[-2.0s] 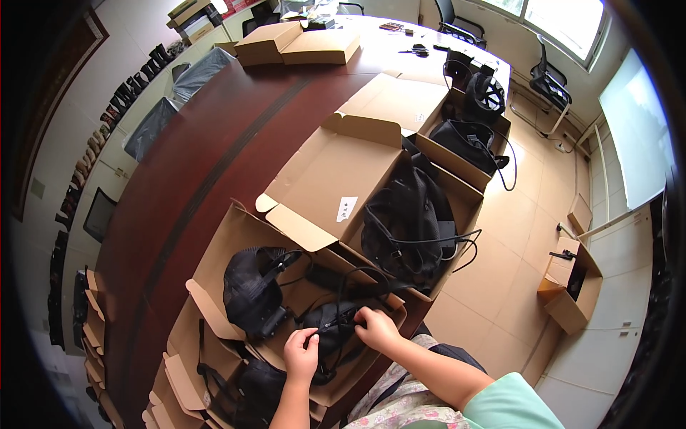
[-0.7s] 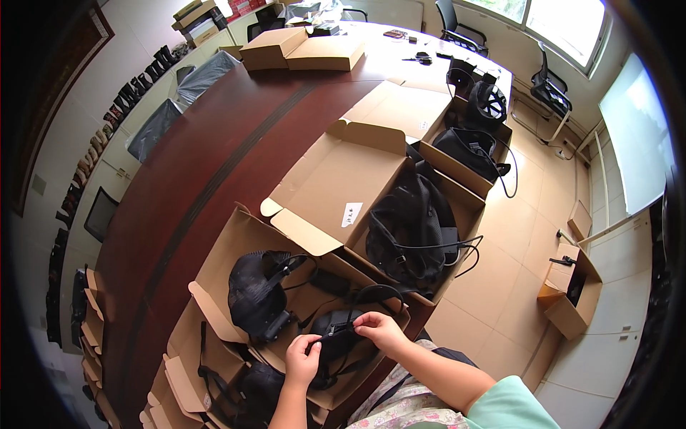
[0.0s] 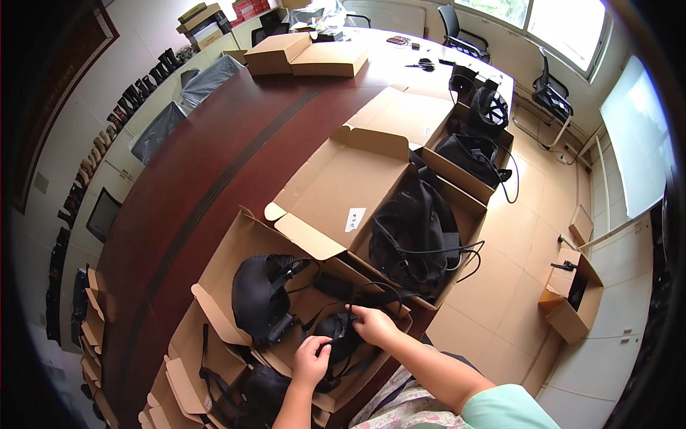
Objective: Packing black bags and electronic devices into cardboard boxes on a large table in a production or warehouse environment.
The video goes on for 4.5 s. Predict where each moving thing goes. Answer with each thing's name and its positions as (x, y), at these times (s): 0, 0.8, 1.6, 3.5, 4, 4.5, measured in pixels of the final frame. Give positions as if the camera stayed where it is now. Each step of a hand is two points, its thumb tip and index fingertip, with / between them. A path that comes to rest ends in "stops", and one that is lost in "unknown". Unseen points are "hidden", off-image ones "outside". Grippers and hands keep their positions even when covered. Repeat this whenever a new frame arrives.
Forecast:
black waist bag with buckle strap: (339, 335) (339, 332) (336, 328) (312, 344) (304, 327) (331, 381)
left hand: (328, 346)/(329, 340) (318, 341)/(317, 337) (320, 338)/(317, 331) (305, 362)/(297, 367) (288, 370)/(297, 361) outside
right hand: (356, 321)/(346, 304) (375, 329)/(376, 328) (367, 357)/(365, 351) (322, 352)/(321, 337) (311, 375)/(306, 364) (286, 286)/(279, 272)

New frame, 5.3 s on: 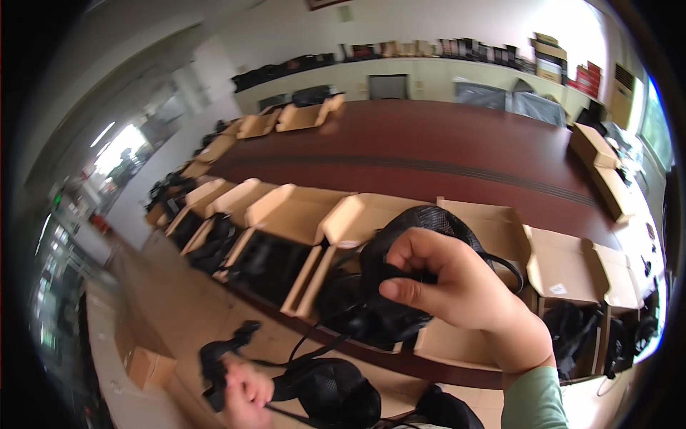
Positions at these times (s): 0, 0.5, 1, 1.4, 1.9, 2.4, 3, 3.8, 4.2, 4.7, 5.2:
black waist bag with buckle strap: (334, 391) (211, 395) hidden hidden hidden (136, 239) (140, 233) (142, 232) (143, 231) (148, 234) (149, 237)
black mesh cap with camera: (413, 263) (185, 352) (135, 324) (123, 283) (130, 251) (134, 233) (137, 228) (137, 225) (142, 226) (148, 228) (147, 232)
black mesh waist bag: hidden (189, 185) (189, 185) (189, 185) (189, 185) (189, 185) (189, 185) (183, 174) (161, 200) (157, 215) (155, 216)
left hand: (223, 374)/(240, 374) (169, 365)/(176, 360) (125, 337)/(133, 334) (115, 291)/(116, 294) (116, 249)/(118, 249) (121, 229)/(124, 227) (124, 222)/(125, 224) (123, 223)/(125, 223) (132, 221)/(136, 220) (142, 225)/(145, 223) (144, 228)/(145, 229)
right hand: (384, 293)/(396, 273) (169, 368)/(168, 363) (134, 326)/(128, 321) (126, 279)/(124, 276) (155, 229)/(157, 229) (169, 220)/(171, 220) (169, 212)/(171, 212) (187, 177)/(190, 176) (155, 214)/(154, 210) (152, 225)/(154, 221) (153, 218)/(155, 216)

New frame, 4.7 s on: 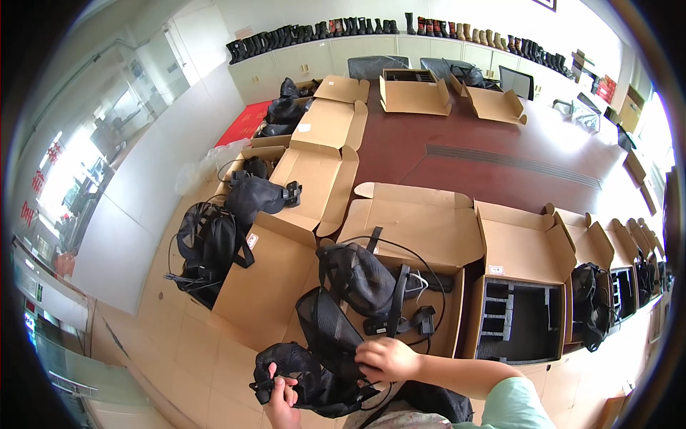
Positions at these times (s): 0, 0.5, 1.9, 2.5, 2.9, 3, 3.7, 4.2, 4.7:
black waist bag with buckle strap: (341, 398) (341, 398) hidden hidden (356, 389) (356, 389) (353, 387) hidden hidden
black mesh cap with camera: (289, 371) (285, 379) (290, 376) (289, 372) (297, 367) (297, 364) (268, 367) (302, 359) (344, 347)
black mesh waist bag: (330, 330) (328, 337) (332, 372) (334, 367) (334, 340) (332, 338) (301, 340) (342, 356) (408, 363)
black electronic box with black cable: (423, 320) (423, 320) (423, 320) (430, 320) (447, 330) (448, 338) (437, 333) (462, 292) (417, 300)
left hand: (279, 379)/(274, 364) (288, 381)/(273, 374) (303, 381)/(298, 375) (302, 374)/(296, 369) (315, 362)/(306, 358) (315, 359)/(307, 356) (279, 363)/(275, 358) (318, 369)/(306, 363) (377, 353)/(370, 349)
right hand: (364, 373)/(358, 360) (344, 353)/(346, 341) (430, 327)/(431, 300) (433, 338)/(431, 303) (456, 328)/(440, 315) (458, 329)/(437, 323) (457, 308)/(428, 321) (497, 272)/(453, 278) (462, 292)/(413, 288)

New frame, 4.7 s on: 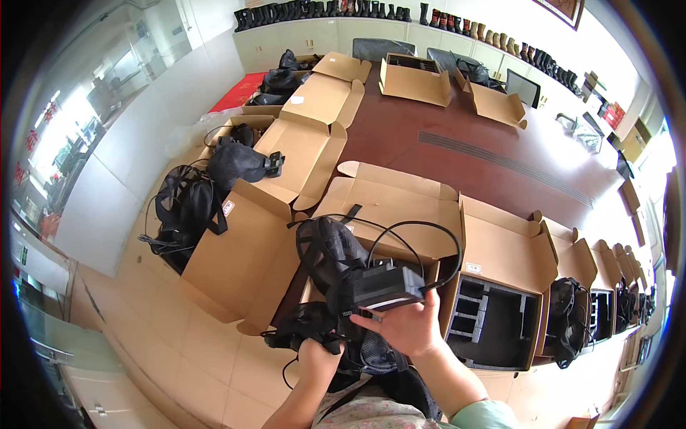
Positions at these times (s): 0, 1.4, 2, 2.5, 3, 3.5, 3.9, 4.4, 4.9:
black mesh cap with camera: (305, 326) (305, 336) (304, 336) (302, 335) (301, 336) (294, 337) (281, 342) (285, 346) (296, 350)
black mesh waist bag: (370, 352) (359, 342) (359, 342) (358, 338) (352, 345) (346, 343) (332, 350) (338, 348) (343, 346)
black electronic box with black cable: (383, 287) (354, 323) (351, 313) (348, 308) hidden hidden hidden hidden hidden
dark power bank with white cable: (382, 267) (382, 267) (386, 266) (398, 309) (373, 326) (354, 324) (339, 322) (325, 331) (336, 328)
left hand: (339, 338)/(332, 332) (329, 354)/(321, 348) (328, 356)/(319, 347) (331, 354)/(321, 347) (332, 355)/(324, 349) (316, 351)/(310, 350) (300, 351)/(294, 348) (312, 352)/(305, 351) (323, 368)/(316, 366)
right hand: (432, 286)/(380, 274) (360, 355)/(370, 332) (385, 281)/(390, 255) (391, 296)/(411, 275) (365, 314)/(383, 293) (355, 314)/(364, 292) (344, 310)/(350, 293) (328, 315)/(335, 299) (339, 325)/(348, 298)

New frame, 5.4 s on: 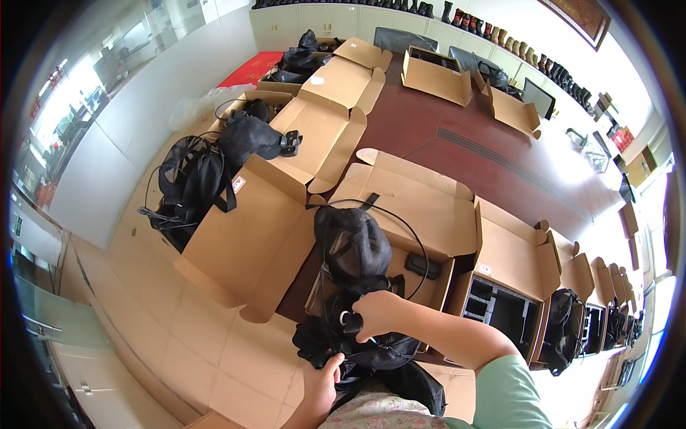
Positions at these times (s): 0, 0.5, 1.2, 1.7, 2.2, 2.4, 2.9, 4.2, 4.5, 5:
black mesh cap with camera: (317, 341) (328, 342) (326, 345) (328, 344) (327, 345) (328, 344) (336, 333) (340, 323) (339, 329) (347, 331)
black mesh waist bag: (370, 338) (375, 334) (377, 333) (377, 335) (375, 334) (376, 333) (385, 315) (396, 289) (398, 294) (401, 296)
dark power bank with white cable: (353, 324) (380, 332) (382, 332) (386, 338) (385, 341) (385, 340) hidden hidden hidden hidden
left hand: (343, 357)/(336, 355) (359, 357)/(353, 356) (357, 358)/(346, 354) (359, 360)/(350, 355) (353, 359)/(345, 355) (353, 359)/(345, 354) (358, 353)/(350, 348) (372, 324)/(364, 324) (371, 340)/(363, 340) (398, 342)/(392, 338)
right hand: (361, 340)/(360, 312) (394, 353)/(388, 323) (392, 346)/(380, 318) (386, 334)/(384, 319) (398, 330)/(387, 314) (408, 308)/(409, 296) (399, 301)/(398, 289) (403, 333)/(406, 318) (408, 338)/(411, 335) (404, 347)/(409, 343)

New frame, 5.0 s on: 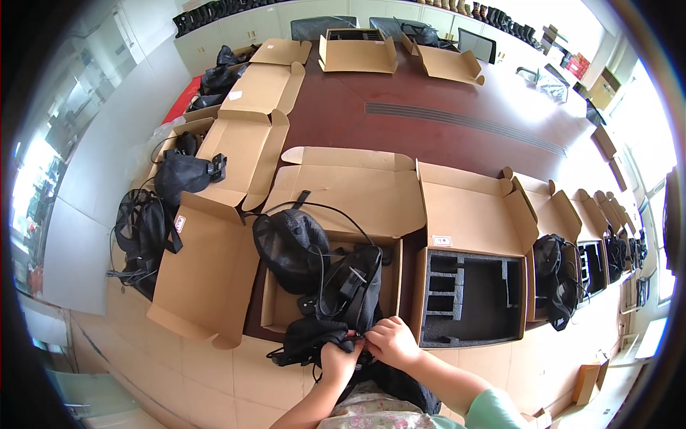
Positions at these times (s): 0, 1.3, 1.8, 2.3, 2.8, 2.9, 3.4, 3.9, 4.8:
black mesh cap with camera: (307, 340) (309, 333) (305, 337) (288, 332) (305, 336) stops
black mesh waist bag: (353, 293) (358, 291) (357, 300) (361, 297) (358, 293) (358, 301) (366, 307) (367, 306) (369, 302)
left hand: (362, 340)/(355, 338) (342, 333)/(341, 332) (337, 339)/(337, 336) (324, 336)/(319, 330) (354, 340)/(345, 342) (355, 340)/(348, 342) (359, 336)/(351, 336) stops
right hand: (369, 345)/(372, 340) (355, 337)/(362, 328) (366, 359)/(370, 352) (367, 350)/(376, 349) (361, 331)/(368, 322) (353, 306)/(360, 290) (351, 289)/(358, 276) (358, 283)/(362, 272) (349, 321)/(353, 312)

